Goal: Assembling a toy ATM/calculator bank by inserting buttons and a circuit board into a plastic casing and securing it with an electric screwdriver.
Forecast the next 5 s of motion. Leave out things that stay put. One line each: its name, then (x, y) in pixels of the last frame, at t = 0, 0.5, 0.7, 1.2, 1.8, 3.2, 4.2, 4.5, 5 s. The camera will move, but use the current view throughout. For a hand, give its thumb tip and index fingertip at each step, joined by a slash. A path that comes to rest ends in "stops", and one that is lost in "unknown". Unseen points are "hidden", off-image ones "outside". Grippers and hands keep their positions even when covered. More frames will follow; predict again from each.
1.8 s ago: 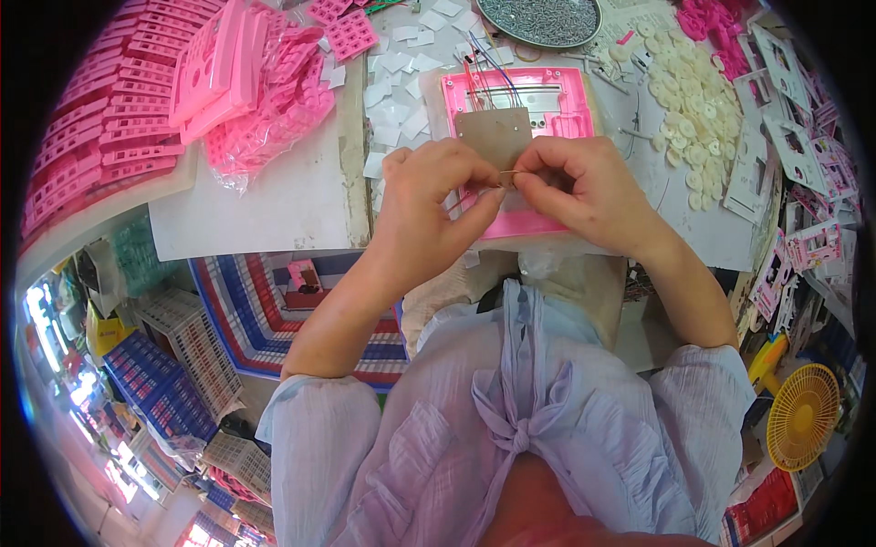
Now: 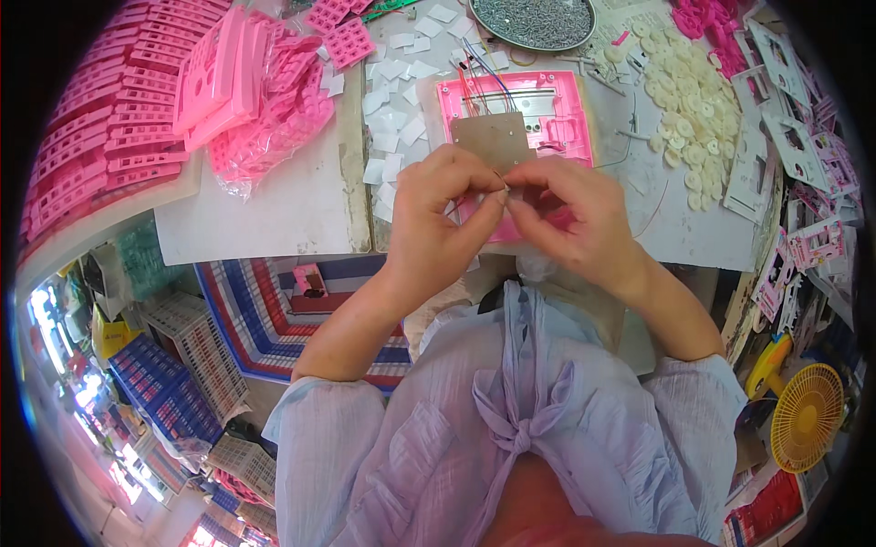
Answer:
small copper contact with wire: (504, 191) (491, 210) (489, 206) (499, 202) (485, 203) (494, 200) hidden hidden (485, 201)
left hand: (492, 198)/(496, 191) (490, 187)/(495, 181) (486, 196)/(489, 175) (488, 202)/(488, 189) (430, 229)/(420, 230) (477, 193)/(475, 167) (538, 238)/(547, 226) (534, 246)/(571, 226) (537, 251)/(577, 229)
right hand: (518, 198)/(515, 179) (509, 225)/(508, 208) (515, 224)/(510, 204) (522, 230)/(511, 207) (509, 247)/(497, 199) (572, 224)/(571, 212) (590, 244)/(588, 230) (590, 234)/(582, 211) (545, 114)/(550, 106)

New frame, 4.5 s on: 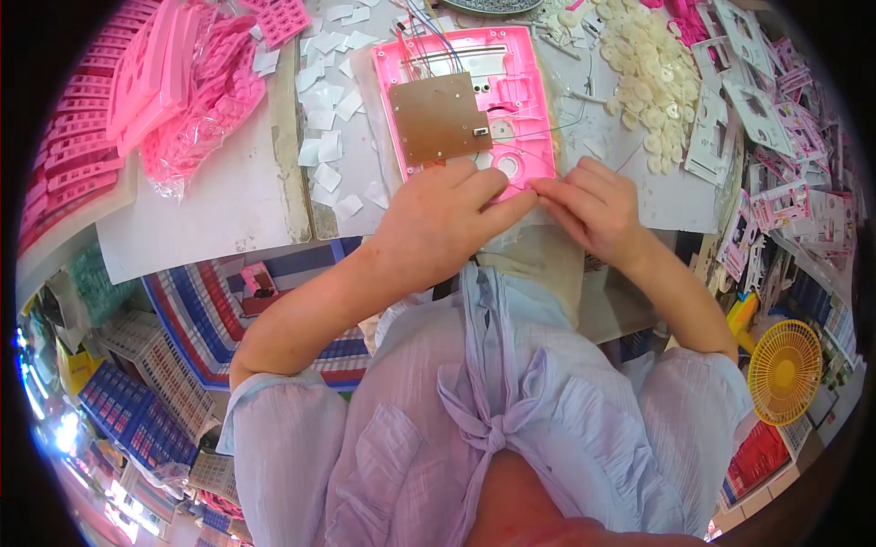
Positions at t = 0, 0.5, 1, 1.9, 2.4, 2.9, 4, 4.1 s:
left hand: (486, 218)/(524, 193) (489, 223)/(532, 196) (405, 42)/(382, 16) (369, 57)/(366, 44) (404, 60)/(400, 49) (447, 66)/(443, 60) (462, 74)/(464, 67) (462, 74)/(465, 67)
right hand: (545, 201)/(536, 177) (493, 75)/(498, 68) (461, 65)/(469, 67) (469, 40)/(466, 30) (477, 94)/(461, 82) (490, 89)/(487, 79) (515, 103)/(512, 95) (517, 101)/(512, 93)

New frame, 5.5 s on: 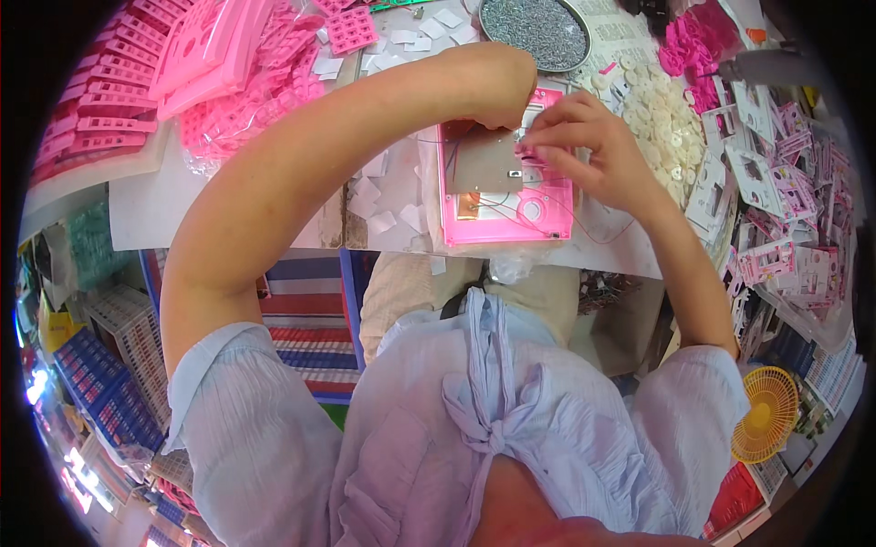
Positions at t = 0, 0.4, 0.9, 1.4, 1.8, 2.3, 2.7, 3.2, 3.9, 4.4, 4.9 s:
black plastic roller mechanism: hidden hidden hidden hidden hidden hidden hidden hidden outside (658, 112) (508, 152)
left hand: (500, 118)/(496, 114) (500, 113)/(494, 108) (517, 108)/(510, 102) (454, 87)/(439, 69) (472, 114)/(472, 98) (477, 128)/(477, 121) (481, 133)/(480, 127) (477, 141)/(488, 130) (469, 139)/(470, 132) (462, 129)/(461, 119) (467, 134)/(466, 123)
right hand: (545, 157)/(529, 139) (536, 169)/(523, 135) (545, 177)/(525, 143) (541, 171)/(531, 152) (494, 115)/(494, 109) (508, 156)/(506, 108) (520, 157)/(513, 109) (575, 134)/(569, 93) (630, 13)/outside (653, 134)/(669, 80) (541, 161)/(555, 92)

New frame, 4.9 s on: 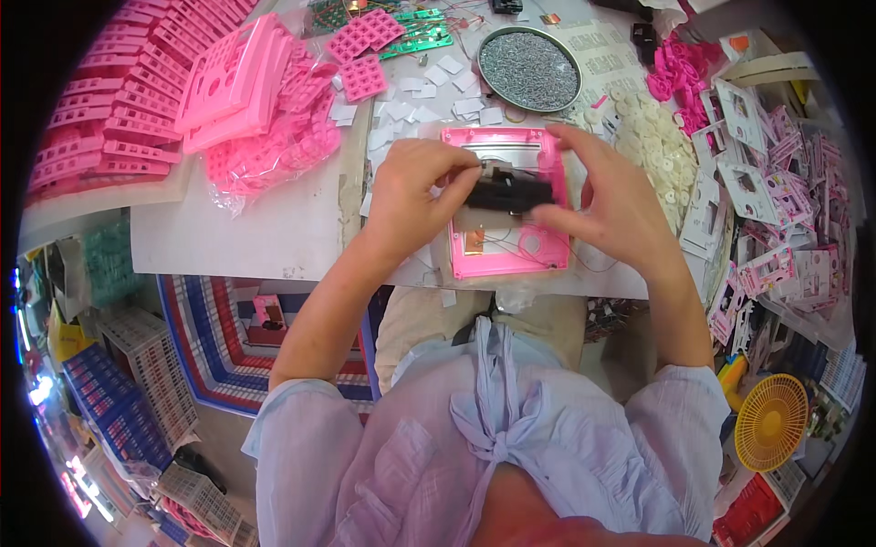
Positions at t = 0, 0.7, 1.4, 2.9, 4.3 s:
black plastic roller mechanism: (509, 191) (498, 186) (486, 189) (551, 179) (472, 186)
grey electric screwdriver: (700, 43) (700, 43) hidden (745, 192) (705, 227)
left hand: (472, 176)/(471, 166) (474, 195)/(484, 180) (492, 179)/(482, 178) (525, 190)/(529, 185) (491, 222)/(484, 187)
right hand: (539, 198)/(549, 133) (529, 214)/(509, 183) (528, 216)/(517, 183) (710, 213)/(681, 118) (541, 211)/(550, 159)

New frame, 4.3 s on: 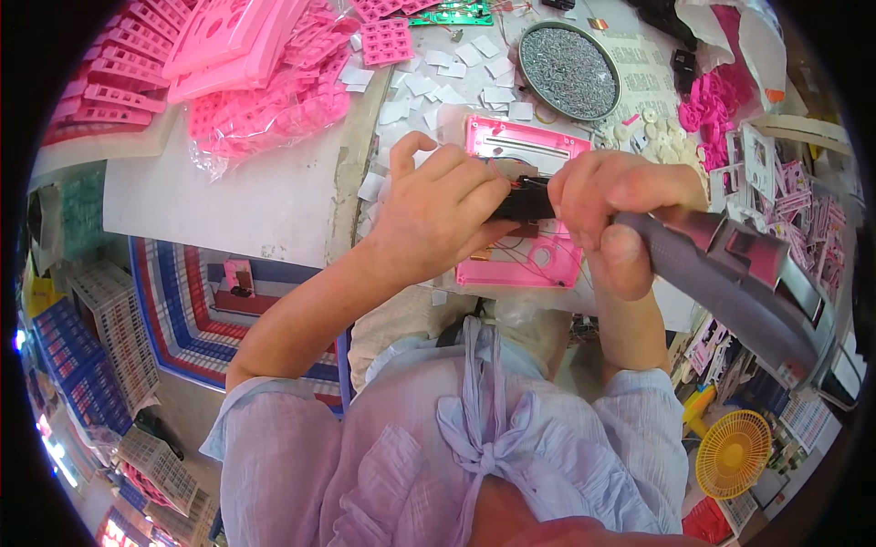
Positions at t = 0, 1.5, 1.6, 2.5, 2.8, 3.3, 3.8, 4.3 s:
black plastic roller mechanism: (523, 200) (547, 149) (546, 151) (573, 150) stops
grey electric screwdriver: (725, 280) (809, 95) (806, 93) (690, 69) (760, 111) (777, 220) (770, 207) (730, 119)
left hand: (504, 226)/(508, 189) (502, 210)/(506, 149) (502, 210)/(506, 149) (554, 63)/(550, 62) (576, 90)/(569, 82) (560, 195)/(559, 186) (561, 181)/(557, 175) (537, 166)/(542, 142)
right hand: (596, 247)/(620, 193) (555, 168)/(557, 131) (554, 167)/(556, 132) (773, 71)/outside (756, 105)/(743, 27) (748, 234)/(742, 134) (736, 209)/(730, 120) (636, 91)/(642, 71)

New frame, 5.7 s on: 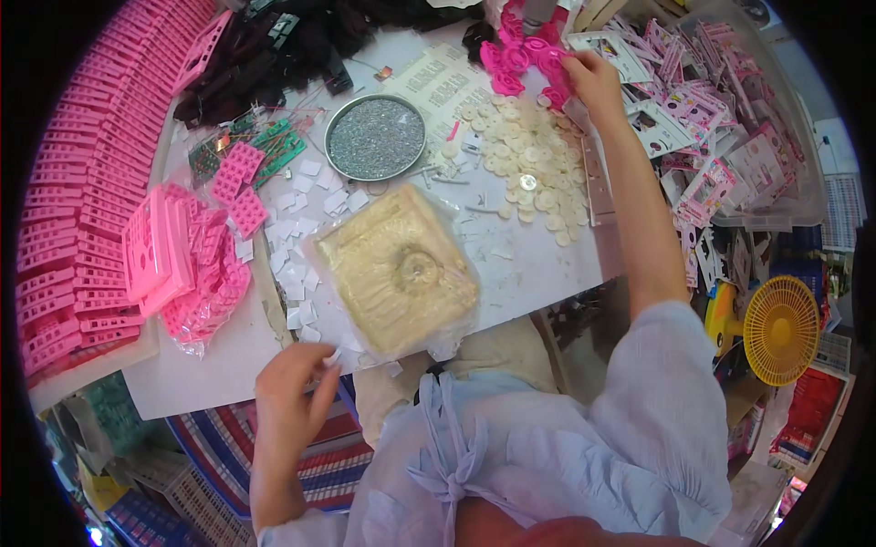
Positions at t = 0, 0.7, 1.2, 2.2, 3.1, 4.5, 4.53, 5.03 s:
magenta round plastic knob: (554, 71) (416, 273) (422, 267) (422, 267) (422, 267) hidden hidden hidden
empty pink front casing: (148, 246) (148, 246) (148, 246) (89, 231) (343, 248) (359, 257) (355, 260) (352, 287)
printed cartoon faceplate card: (600, 181) (600, 181) (600, 181) (600, 181) (599, 177) (347, 296) (347, 298) (358, 319)
left hand: (330, 370)/(327, 348) (404, 298)/(393, 270) (216, 242)/(186, 217) (76, 258)/(74, 259) (312, 286)/(251, 227) (366, 310)/(267, 265) (367, 312)/(267, 267) (274, 276)/(278, 268)
right hand: (555, 61)/(553, 59) (429, 256)/(430, 249) (444, 245)/(435, 221) (430, 235)/(417, 212) (588, 193)/(617, 157) (396, 323)/(387, 251) (396, 325)/(387, 252) (403, 333)/(368, 260)

